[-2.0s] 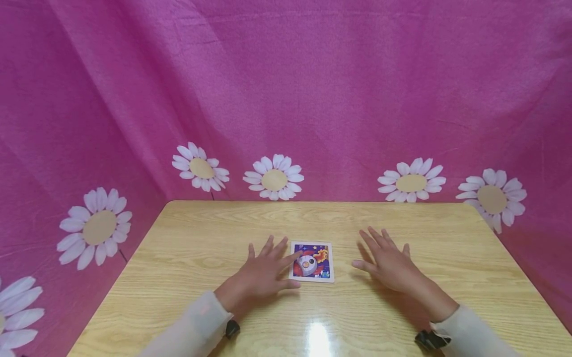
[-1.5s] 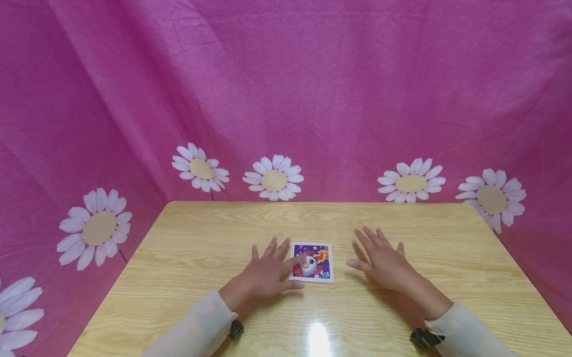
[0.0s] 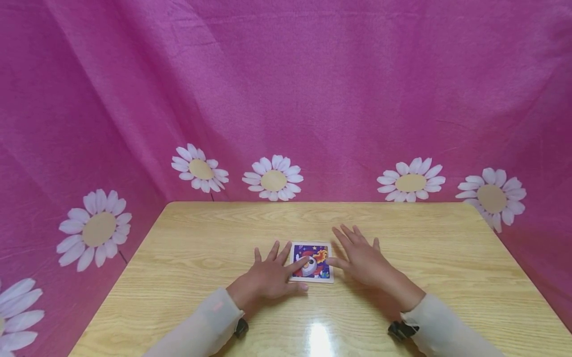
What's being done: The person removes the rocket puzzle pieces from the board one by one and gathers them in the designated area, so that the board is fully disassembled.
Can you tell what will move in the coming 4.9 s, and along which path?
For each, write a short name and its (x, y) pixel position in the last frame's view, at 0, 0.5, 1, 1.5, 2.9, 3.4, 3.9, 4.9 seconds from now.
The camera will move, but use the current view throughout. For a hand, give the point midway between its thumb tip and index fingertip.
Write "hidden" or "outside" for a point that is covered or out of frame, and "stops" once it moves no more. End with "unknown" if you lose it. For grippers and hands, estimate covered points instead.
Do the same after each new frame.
right hand: (332, 239) (328, 239) (321, 240) (318, 240) (306, 241) stops

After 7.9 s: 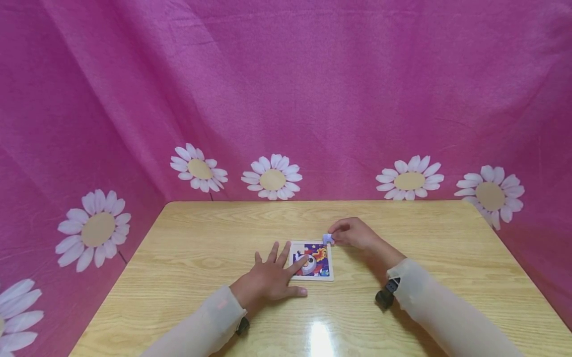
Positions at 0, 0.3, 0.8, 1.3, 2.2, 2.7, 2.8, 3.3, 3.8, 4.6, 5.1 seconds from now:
purple corner puzzle piece: (328, 239) (332, 239) (339, 238) (344, 237) (345, 237) (344, 238) (344, 238) (344, 238) (344, 238) hidden hidden
right hand: (332, 233) (336, 232) (342, 231) (347, 231) (350, 230) (349, 230) (349, 230) (349, 229) (345, 228) (329, 234) (320, 238)

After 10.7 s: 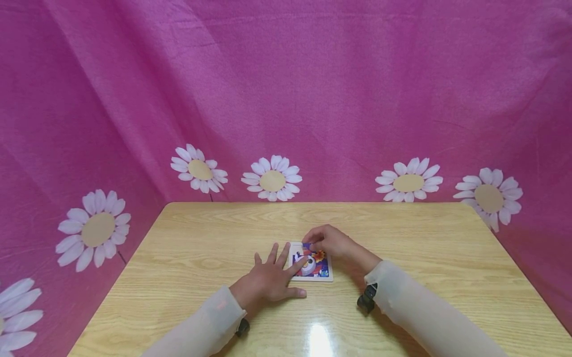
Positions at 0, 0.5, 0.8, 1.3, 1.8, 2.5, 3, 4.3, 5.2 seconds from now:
purple and red puzzle piece: (308, 248) (308, 248) (308, 247) (309, 247) (312, 243) (319, 242) (326, 242) (347, 242) (359, 240)
right hand: (310, 243) (310, 242) (309, 241) (310, 240) (313, 237) (320, 236) (327, 235) (346, 235) (358, 234)

